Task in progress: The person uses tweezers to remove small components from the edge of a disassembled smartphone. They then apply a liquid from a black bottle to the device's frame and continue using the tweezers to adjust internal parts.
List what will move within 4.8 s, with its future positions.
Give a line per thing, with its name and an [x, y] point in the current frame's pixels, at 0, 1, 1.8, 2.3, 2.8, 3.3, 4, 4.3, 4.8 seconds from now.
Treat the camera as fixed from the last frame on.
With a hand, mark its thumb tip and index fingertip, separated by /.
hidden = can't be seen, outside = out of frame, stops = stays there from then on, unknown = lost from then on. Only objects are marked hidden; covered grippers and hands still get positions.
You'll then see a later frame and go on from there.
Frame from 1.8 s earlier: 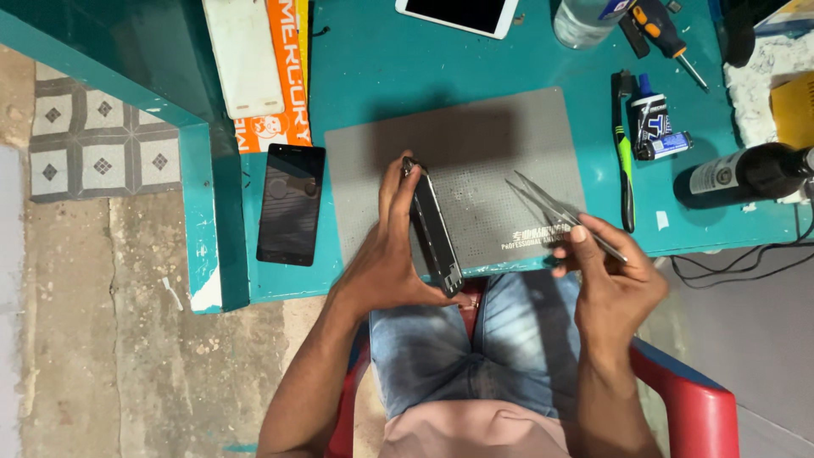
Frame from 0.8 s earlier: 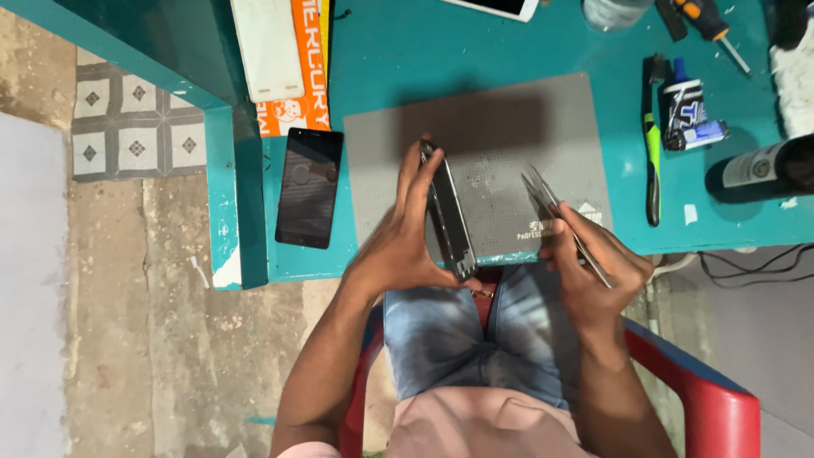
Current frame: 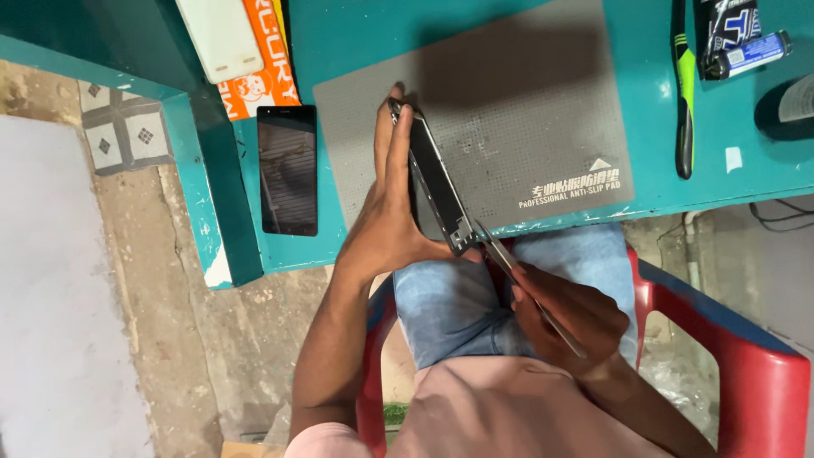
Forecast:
metal tweezers: [528, 288] [519, 281] [518, 272] [498, 236] [491, 199] [474, 168] [476, 172] [499, 231] [478, 183]
left hand: [479, 260]/[401, 106] [480, 261]/[410, 107] [480, 261]/[413, 111] [478, 244]/[412, 117] [473, 239]/[412, 111] [475, 257]/[410, 115] stops
right hand: [520, 288]/[526, 264] [507, 275]/[509, 256] [505, 268]/[508, 247] [488, 235]/[487, 211] [481, 199]/[476, 181] [466, 175]/[462, 153] [469, 172]/[465, 149] [488, 223]/[484, 199] [471, 184]/[469, 160]

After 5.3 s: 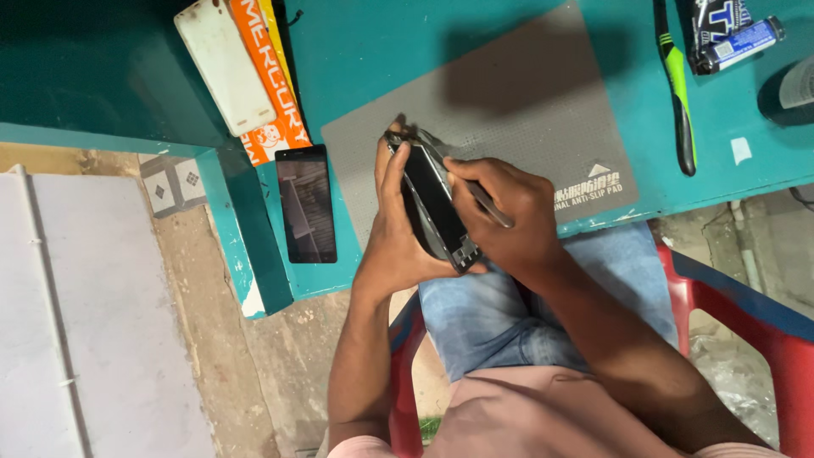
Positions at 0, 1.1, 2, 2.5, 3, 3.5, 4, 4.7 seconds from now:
metal tweezers: [464, 178] [509, 250] [520, 278] [528, 287] [537, 308] [544, 305] [528, 285] [514, 292]
left hand: [483, 278]/[400, 145] [488, 278]/[406, 145] [488, 280]/[404, 147] [486, 277]/[402, 146] [486, 279]/[402, 143] [486, 274]/[401, 146] [477, 263]/[380, 142] [480, 266]/[386, 146]
right hand: [457, 182]/[453, 161] [500, 252]/[497, 227] [504, 276]/[505, 252] [516, 283]/[512, 259] [526, 303]/[522, 280] [530, 310]/[523, 278] [516, 288]/[510, 262] [503, 293]/[500, 271]

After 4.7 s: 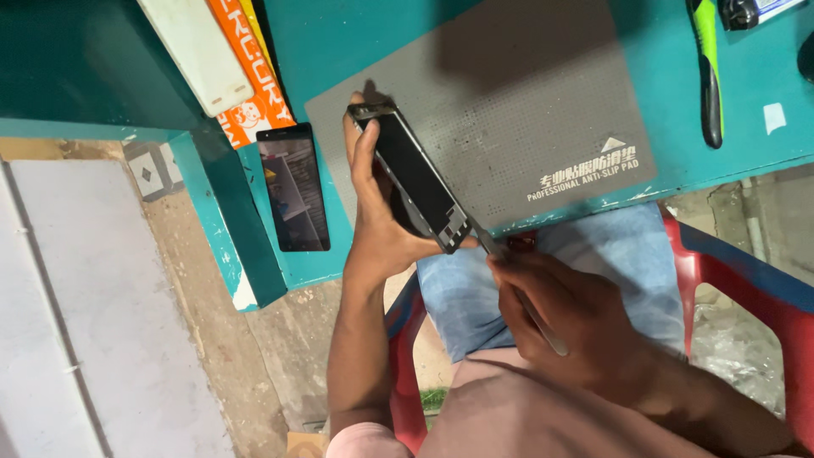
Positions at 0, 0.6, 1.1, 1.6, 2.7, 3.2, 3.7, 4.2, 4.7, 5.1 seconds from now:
disassembled black smartphone: [410, 177] [410, 173] [414, 177] [413, 178] [414, 179] [414, 180] [415, 186] [424, 190] [417, 182] [419, 182]
metal tweezers: [513, 282] [495, 251] [523, 282] [509, 280] [503, 264] [494, 252] [494, 258] [517, 289] [486, 260] [448, 197]
right hand: [500, 284]/[497, 261] [488, 246]/[481, 223] [513, 267]/[504, 249] [492, 281]/[489, 245] [492, 262]/[484, 236] [480, 246]/[480, 218] [485, 253]/[477, 226] [501, 266]/[493, 240] [475, 240]/[465, 210] [447, 189]/[432, 157]

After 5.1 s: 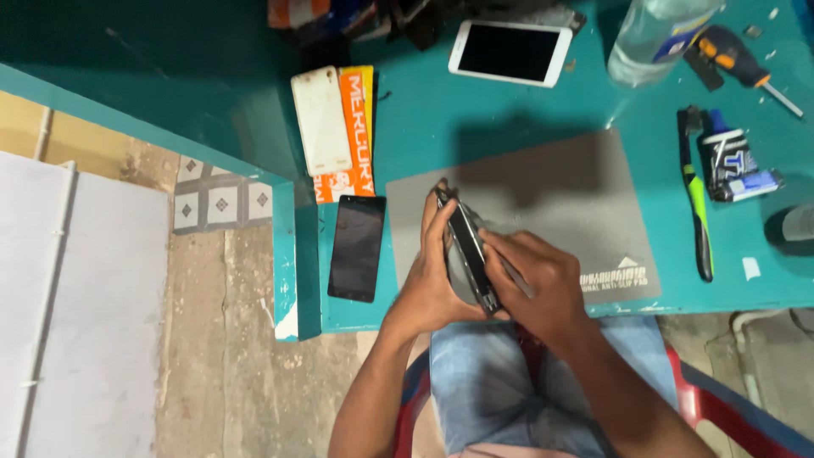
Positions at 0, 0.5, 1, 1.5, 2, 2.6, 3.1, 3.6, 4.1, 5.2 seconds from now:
disassembled black smartphone: [469, 251] [470, 254] [472, 252] [468, 250] [468, 250] [475, 258] [466, 258] [467, 259] [465, 255] [467, 291]
metal tweezers: [500, 260] [514, 261] [523, 290] [512, 279] [504, 230] [522, 232] [522, 238] [482, 245] stops
green and black toothbrush: [696, 191] [696, 191] [696, 191] [696, 191] [696, 191] [696, 191] [696, 191] [697, 169] [594, 262] [549, 361]
left hand: [506, 318]/[447, 199] [500, 319]/[449, 198] [500, 320]/[446, 201] [501, 314]/[443, 199] [504, 320]/[442, 197] [502, 334]/[447, 203] [499, 338]/[425, 198] [493, 345]/[425, 196] [497, 338]/[425, 200] [497, 381]/[424, 241]
right hand: [491, 259]/[487, 233] [499, 266]/[496, 240] [510, 295]/[507, 270] [503, 280]/[498, 256] [483, 218]/[477, 193] [502, 225]/[501, 204] [516, 270]/[524, 221] [687, 199]/[708, 172] [649, 266]/[638, 232] [569, 340]/[564, 302]

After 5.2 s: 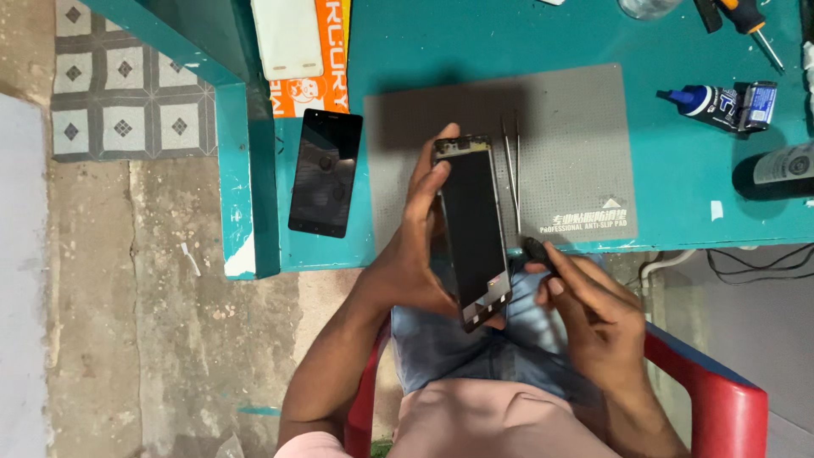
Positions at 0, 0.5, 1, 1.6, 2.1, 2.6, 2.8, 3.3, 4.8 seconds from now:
disassembled black smartphone: [472, 230] [480, 233] [497, 241] [482, 240] [487, 254] [486, 264] [497, 274] [477, 265] [502, 262]
green and black toothbrush: [579, 290] [571, 308] [600, 208] [577, 200] [603, 191] [629, 217] [622, 221] [646, 222] [603, 235]
left hand: [487, 323]/[440, 170] [497, 333]/[453, 178] [510, 337]/[483, 180] [493, 341]/[454, 175] [486, 362]/[459, 172] [465, 373]/[468, 178] [462, 366]/[483, 186] [451, 359]/[463, 169] [488, 361]/[484, 197]
right hand: [547, 283]/[547, 247] [530, 292]/[534, 265] [558, 183]/[566, 161] [536, 182]/[537, 163] [558, 170]/[561, 146] [581, 187]/[589, 168] [573, 193]/[576, 173] [595, 198]/[601, 181] [583, 216]/[568, 207]

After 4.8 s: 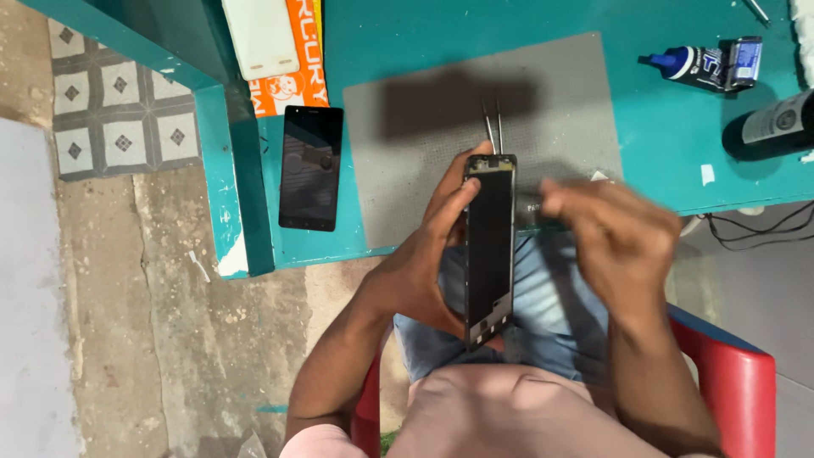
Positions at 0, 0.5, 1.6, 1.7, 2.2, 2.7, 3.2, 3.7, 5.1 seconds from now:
disassembled black smartphone: [490, 249] [453, 241] [451, 226] [450, 224] [451, 226] [489, 262] [505, 289] [506, 296] [447, 197]
green and black toothbrush: [588, 216] [615, 137] [614, 133] [613, 133] [613, 136] [604, 133] stops
black bottle with white label: [776, 126] [776, 126] [776, 126] [776, 126] [776, 126] [776, 126] [776, 126] [776, 126] [810, 123]
left hand: [483, 349]/[465, 186] [516, 334]/[383, 200] [520, 322]/[382, 184] [520, 321]/[381, 182] [516, 319]/[388, 183] [503, 347]/[446, 236] [527, 376]/[454, 276] [526, 382]/[445, 288] [488, 285]/[402, 138]
right hand: [570, 199]/[554, 191] [583, 115]/[574, 79] [581, 117]/[574, 97] [583, 120]/[574, 97] [586, 126]/[574, 100] [566, 170]/[568, 148] [542, 261]/[545, 261] [545, 273]/[551, 273] [732, 136]/outside

